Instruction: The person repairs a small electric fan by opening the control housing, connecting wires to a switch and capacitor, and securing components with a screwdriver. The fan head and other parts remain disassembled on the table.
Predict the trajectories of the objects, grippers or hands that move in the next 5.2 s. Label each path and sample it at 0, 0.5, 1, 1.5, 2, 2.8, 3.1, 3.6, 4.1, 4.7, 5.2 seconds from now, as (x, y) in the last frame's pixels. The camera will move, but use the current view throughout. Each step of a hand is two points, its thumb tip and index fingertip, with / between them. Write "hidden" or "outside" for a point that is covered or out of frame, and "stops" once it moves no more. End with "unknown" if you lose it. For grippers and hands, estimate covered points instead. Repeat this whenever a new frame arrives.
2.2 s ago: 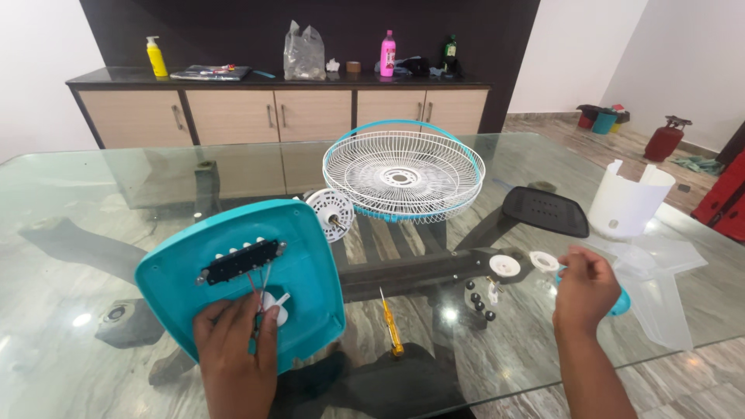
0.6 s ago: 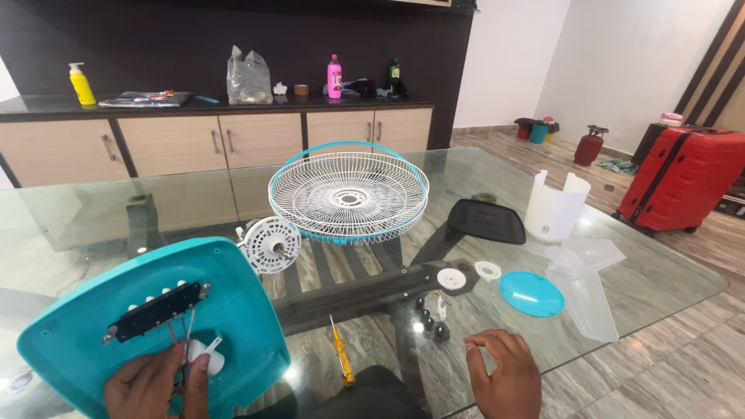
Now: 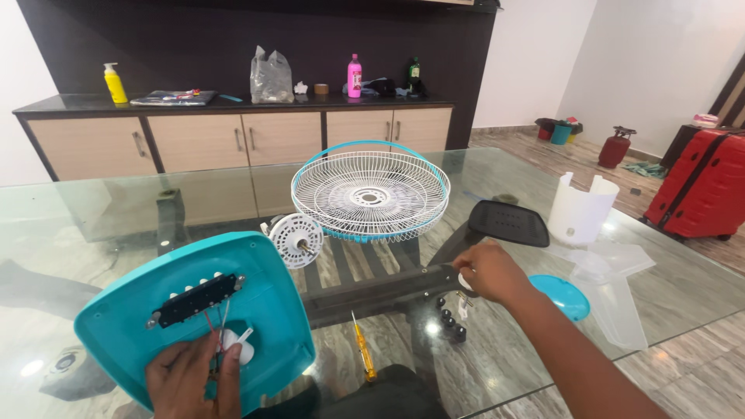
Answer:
teal fan base: (198, 326) (197, 323) (194, 331) (196, 334) (201, 332) (203, 333) (200, 332) (199, 331) (202, 331) (210, 330) (233, 329)
white cylindrical capacitor: (237, 347) (234, 347) (225, 355) (217, 358) (217, 361) (220, 360) (217, 359) (221, 360) (221, 358) (228, 352) (245, 349)
left hand: (235, 351)/(215, 334) (234, 353)/(214, 336) (223, 359)/(206, 338) (217, 361)/(201, 339) (214, 365)/(203, 338) (216, 375)/(213, 373) (214, 379)/(218, 378) (217, 372)/(218, 345) (218, 372)/(214, 344) (228, 371)/(189, 350) (190, 358)/(191, 345)
right hand: (465, 272)/(458, 266) (446, 280)/(444, 275) (393, 264)/(386, 264) (261, 334)/(265, 319) (247, 360)/(256, 346) (249, 361)/(256, 351) (247, 365)/(249, 354) (243, 364)/(246, 354) (249, 360)/(253, 351) (262, 346)/(263, 336) (267, 340)/(268, 332)

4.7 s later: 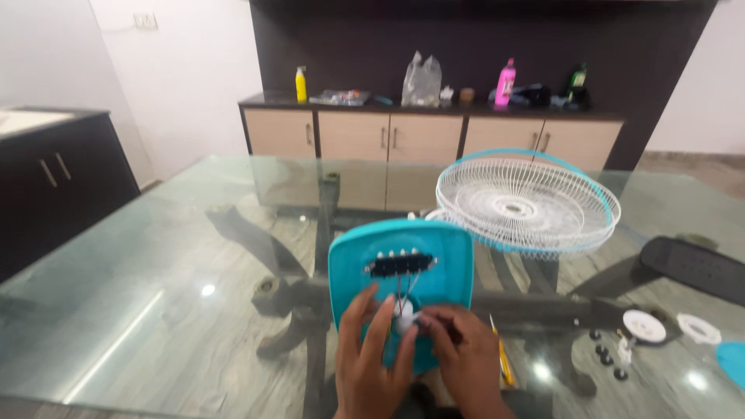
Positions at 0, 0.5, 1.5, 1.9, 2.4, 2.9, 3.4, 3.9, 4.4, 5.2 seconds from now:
white cylindrical capacitor: (404, 314) (409, 318) (413, 323) (414, 319) (416, 323) (418, 323) (415, 324) (420, 326) stops
left hand: (408, 328)/(387, 301) (373, 310)/(369, 300) (362, 313)/(363, 313) (361, 313)/(364, 314) (364, 317)/(367, 311) (368, 318)/(369, 313) (399, 336)/(373, 308) (404, 336)/(374, 307) (402, 334)/(374, 310) (397, 332)/(370, 309)
right hand: (425, 319)/(426, 311) (429, 316)/(429, 310) (431, 318)/(434, 313) (431, 316)/(433, 305) (435, 313)/(426, 303) (434, 315)/(429, 305) (433, 315)/(429, 306) (431, 319)/(434, 309) (429, 323)/(435, 308) (486, 360)/(497, 342)

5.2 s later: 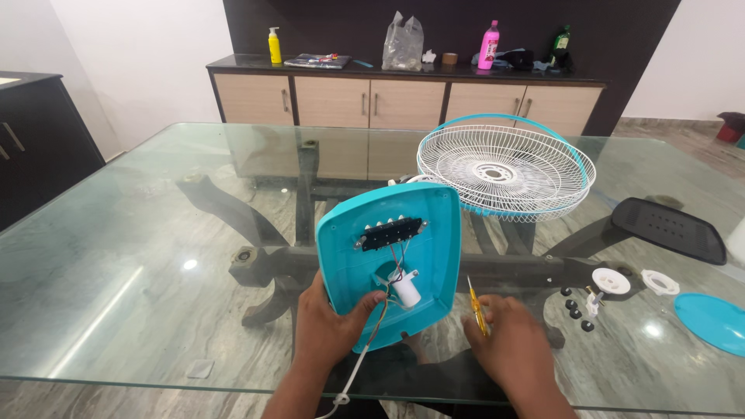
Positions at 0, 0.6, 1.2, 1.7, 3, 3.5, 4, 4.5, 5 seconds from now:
yellow screwdriver: (477, 310) (481, 319) (461, 311) (452, 300) (447, 300) (456, 313) (458, 312) (461, 309) (457, 300)
right hand: (471, 318)/(482, 301) (482, 324)/(480, 298) (455, 321)/(452, 289) (458, 323)/(446, 289) (451, 326)/(441, 290) (446, 317)/(445, 291) (444, 311)/(460, 299) (455, 304)/(462, 301) (455, 300)/(464, 298)

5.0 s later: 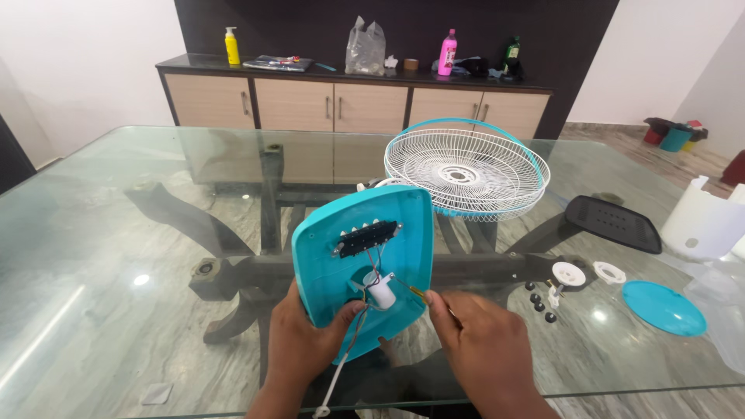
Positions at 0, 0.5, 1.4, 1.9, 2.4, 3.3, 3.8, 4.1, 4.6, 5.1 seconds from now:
left hand: (363, 304)/(332, 281) (366, 304)/(334, 280) (367, 302)/(336, 279) (366, 303)/(335, 281) (365, 304)/(335, 277) (329, 317)/(333, 290) (326, 320)/(332, 293) (326, 323)/(334, 288) (329, 322)/(337, 287) (331, 327)/(341, 305)
right hand: (428, 302)/(437, 299) (429, 308)/(436, 301) (433, 306)/(442, 305) (453, 295)/(455, 294) (428, 313)/(437, 303) (426, 318)/(442, 305) (425, 306)/(438, 301) (427, 318)/(432, 299) (432, 302)/(432, 299) (430, 305)/(433, 305)

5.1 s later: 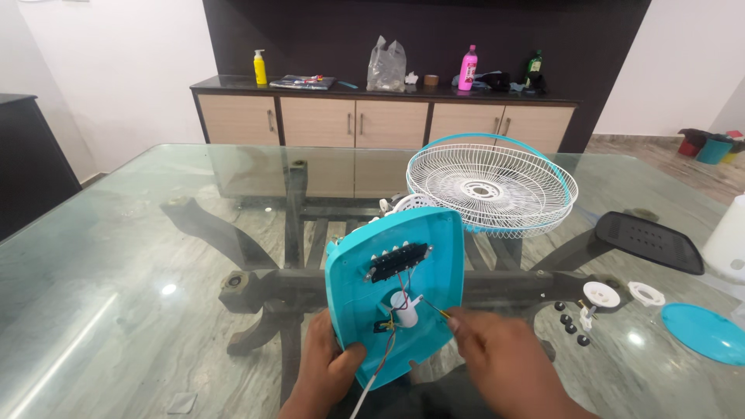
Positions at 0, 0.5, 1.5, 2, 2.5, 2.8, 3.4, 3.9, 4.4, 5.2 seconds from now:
teal fan base: (395, 296) (394, 294) (389, 290) (392, 290) (388, 289) (382, 287) (386, 289) stops
yellow screwdriver: (449, 317) (439, 311) (440, 313) (443, 317) (442, 312) (443, 326) (459, 338) (452, 348) (448, 357) (449, 350)
left hand: (355, 347)/(365, 324) (356, 346)/(363, 329) (360, 354)/(368, 338) (361, 355)/(370, 338) (360, 354)/(363, 328) (358, 351)/(363, 340) stops
right hand: (455, 326)/(458, 327) (465, 346)/(447, 311) (474, 354)/(449, 311) (447, 325)/(442, 307) (449, 321)/(440, 312) (447, 338)/(440, 314) (456, 346)/(457, 326) (447, 356)/(445, 329) (441, 364)/(436, 339) (445, 363)/(436, 337)

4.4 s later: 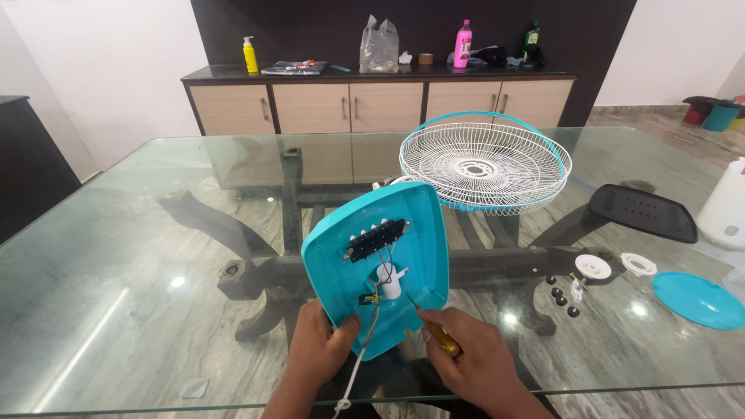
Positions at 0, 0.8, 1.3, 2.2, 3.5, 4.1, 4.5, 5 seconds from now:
yellow screwdriver: (435, 329) (435, 323) (447, 318) (448, 315) (434, 280) (442, 299) (450, 282) (457, 297)
left hand: (351, 319)/(355, 315) (352, 322)/(356, 312) (353, 319)/(356, 311) (352, 317)/(357, 309) (354, 329)/(358, 315) (353, 327)/(355, 314) (338, 307)/(316, 275) (366, 319)/(355, 298)
right hand: (428, 336)/(424, 313) (432, 335)/(422, 311) (439, 329)/(442, 296) (446, 329)/(448, 301) (444, 305)/(441, 278) (441, 305)/(437, 286) (458, 314)/(441, 287) (434, 317)/(445, 288)

